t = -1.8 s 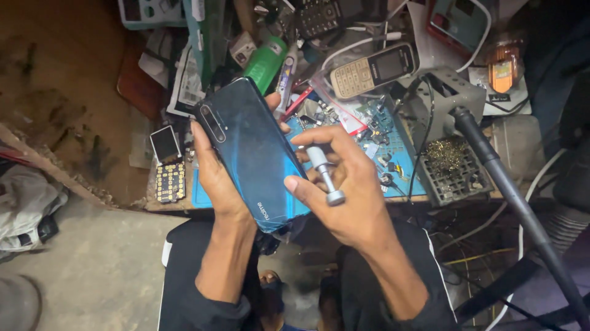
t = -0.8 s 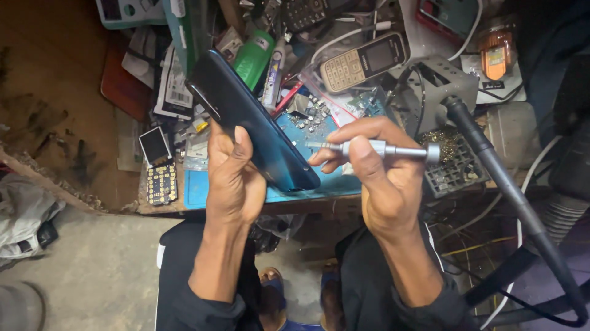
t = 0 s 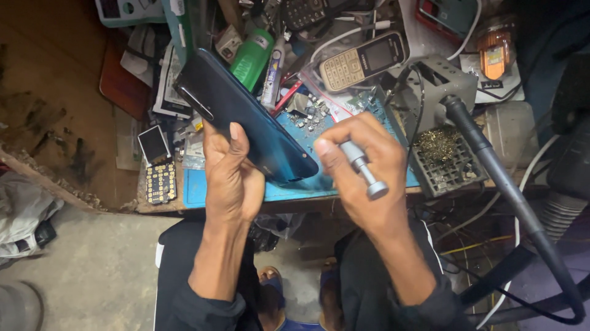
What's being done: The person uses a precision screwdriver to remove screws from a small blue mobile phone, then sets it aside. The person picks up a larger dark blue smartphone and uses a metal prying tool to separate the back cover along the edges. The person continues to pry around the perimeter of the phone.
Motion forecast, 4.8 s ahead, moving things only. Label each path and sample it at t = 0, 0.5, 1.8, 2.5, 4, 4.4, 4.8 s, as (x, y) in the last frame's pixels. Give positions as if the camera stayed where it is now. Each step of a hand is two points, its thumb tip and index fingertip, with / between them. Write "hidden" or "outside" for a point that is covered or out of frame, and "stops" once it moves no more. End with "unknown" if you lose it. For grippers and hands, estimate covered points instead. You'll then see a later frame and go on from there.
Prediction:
dark blue realme smartphone: (245, 118) (243, 118) (246, 120) (249, 122) (247, 135) stops
silver precision screwdriver: (357, 158) (346, 172) (388, 138) (361, 154) (327, 112) (310, 70) hidden
left hand: (239, 126)/(221, 89) (239, 127)/(218, 88) (238, 127)/(225, 88) (244, 128)/(224, 87) (232, 132)/(234, 99) (234, 130)/(229, 96) (225, 131)/(228, 103)
right hand: (319, 143)/(323, 147) (306, 155)/(312, 145) (359, 130)/(351, 114) (325, 153)/(325, 150) (314, 128)/(336, 100) (335, 73)/(334, 68) (319, 8)/outside

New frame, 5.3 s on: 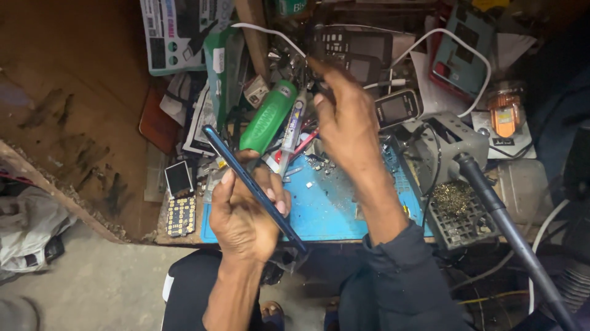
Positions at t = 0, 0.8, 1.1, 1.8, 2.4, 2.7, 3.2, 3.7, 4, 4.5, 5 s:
dark blue realme smartphone: (255, 189) (265, 178) (265, 173) (265, 174) (274, 176) stops
perforated metal tweezers (prying tool): hidden hidden (300, 124) (347, 113) (350, 187) (381, 192) (382, 218) (379, 220) (375, 220) (376, 219) (380, 212)
left hand: (223, 173)/(256, 155) (237, 168)/(262, 158) (237, 164)/(259, 154) (236, 163)/(254, 154) (248, 169)/(259, 149) (248, 163)/(259, 143) (254, 161)/(267, 143) (252, 163)/(268, 144) (252, 163)/(267, 144) (254, 165)/(270, 145) (258, 168)/(272, 139)
right hand: (318, 93)/(317, 58) (294, 138)/(306, 118) (298, 130)/(306, 108) (377, 62)/(366, 57) (306, 183)/(307, 169) (370, 177)/(351, 173) (351, 205)/(345, 199) (344, 209)/(339, 201) (342, 213)/(339, 201) (347, 209)/(341, 199) (353, 201)/(344, 195)

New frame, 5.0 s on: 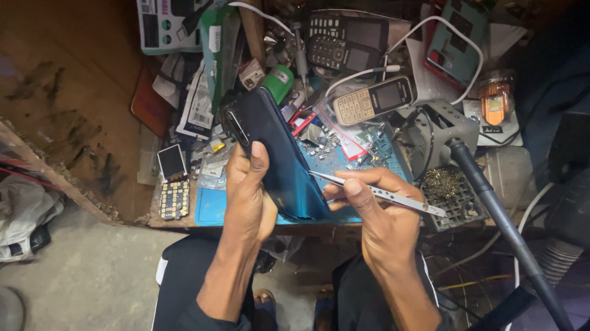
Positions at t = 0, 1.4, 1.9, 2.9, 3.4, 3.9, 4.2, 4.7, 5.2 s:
dark blue realme smartphone: (276, 154) (276, 152) (278, 150) (293, 176) (296, 172) stops
perforated metal tweezers (prying tool): (378, 192) (381, 187) (387, 178) (388, 220) (388, 206) (378, 213) (375, 217) stops
left hand: (257, 147)/(270, 120) (259, 144)/(268, 120) (263, 143)/(270, 119) (292, 153)/(276, 112) (294, 155)/(281, 116) (288, 151)/(263, 178) (287, 149)/(261, 175) (286, 151)/(291, 141) (290, 151)/(275, 111)
right hand: (351, 182)/(342, 177) (354, 182)/(341, 176) (354, 182)/(342, 169) (346, 214)/(345, 204) (353, 203)/(345, 198) (347, 216)/(337, 208) (346, 223)/(335, 214) (347, 230)/(334, 224) (347, 228)/(336, 220)

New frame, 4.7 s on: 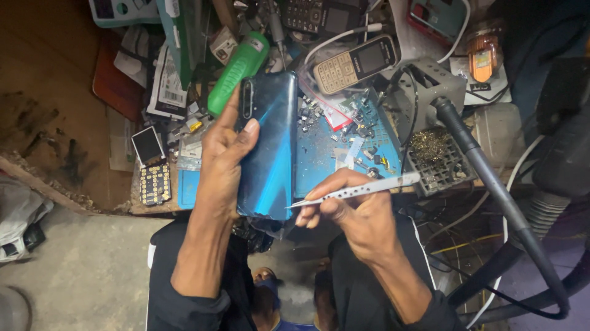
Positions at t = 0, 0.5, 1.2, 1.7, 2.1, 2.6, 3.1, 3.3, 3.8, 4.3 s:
dark blue realme smartphone: (267, 146) (269, 145) (275, 148) (283, 155) (287, 162) stops
perforated metal tweezers (prying tool): (354, 191) (358, 192) (361, 189) (370, 183) (380, 168) (387, 148) (398, 134) (401, 129) (399, 125) (403, 111)
left hand: (257, 125)/(262, 114) (259, 124)/(243, 83) (270, 126)/(247, 78) (277, 134)/(262, 83) (281, 139)/(275, 86) (277, 140)/(270, 87) (283, 141)/(277, 85) (286, 143)/(278, 87) (283, 142)/(275, 85) (281, 143)/(276, 86)
right hand: (326, 204)/(315, 199) (326, 202)/(317, 195) (330, 200)/(321, 192) (338, 188)/(327, 183) (350, 169)/(342, 161) (351, 145)/(344, 141) (363, 126)/(356, 127) (366, 124)/(359, 121) (366, 114)/(357, 117) (368, 101)/(357, 107)

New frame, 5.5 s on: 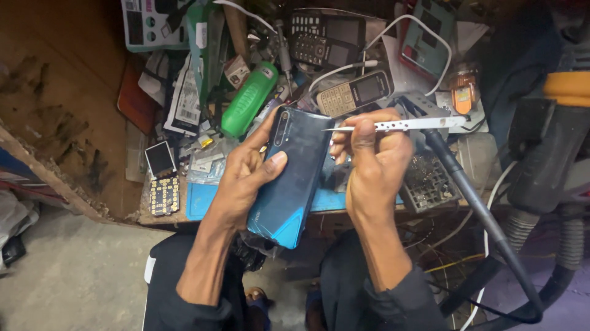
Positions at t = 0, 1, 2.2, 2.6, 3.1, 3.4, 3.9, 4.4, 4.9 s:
dark blue realme smartphone: (290, 177) (269, 157) (259, 145) (251, 144) (233, 145) (238, 144) (242, 142) (250, 136) (250, 143)
perforated metal tweezers (prying tool): (395, 125) (364, 186) (369, 187) (368, 194) (367, 192) (368, 191) (365, 187) (367, 187) (366, 192)
left hand: (286, 159)/(281, 112) (259, 137)/(252, 107) (240, 139)/(232, 113) (228, 141)/(234, 121) (203, 142)/(217, 132) (206, 142)/(222, 129) (215, 144)/(217, 120) (250, 146)/(250, 120) (247, 150)/(249, 124)
right hand: (365, 120)/(353, 124) (342, 190)/(327, 191) (351, 185)/(332, 186) (343, 192)/(328, 190) (345, 190)/(329, 182) (345, 187)/(328, 180) (346, 184)/(328, 178) (343, 184)/(340, 173) (340, 183)/(340, 177)

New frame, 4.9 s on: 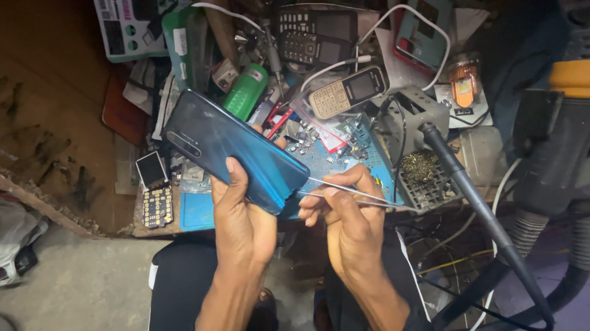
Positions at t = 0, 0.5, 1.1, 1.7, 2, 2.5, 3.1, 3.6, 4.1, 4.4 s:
dark blue realme smartphone: (235, 152) (247, 156) (238, 163) (225, 172) stops
perforated metal tweezers (prying tool): (360, 198) (366, 201) (365, 209) (350, 238) (342, 248) (339, 248) (331, 257) (326, 262) (321, 266) (317, 270)
left hand: (230, 160)/(234, 131) (231, 160)/(256, 128) (206, 158)/(248, 135) (208, 169)/(242, 143) (207, 169)/(240, 143) (210, 167)/(250, 141) (209, 169)/(248, 142) (204, 168)/(245, 142) (203, 168)/(245, 141) (201, 170)/(239, 143)
right hand: (332, 188)/(332, 183) (339, 189)/(339, 180) (321, 201)/(325, 190) (301, 214)/(302, 205) (296, 218)/(299, 210) (293, 220)/(296, 211) (287, 228)/(289, 221) (285, 234)/(285, 224) (279, 236)/(282, 231) (279, 243)/(279, 233)

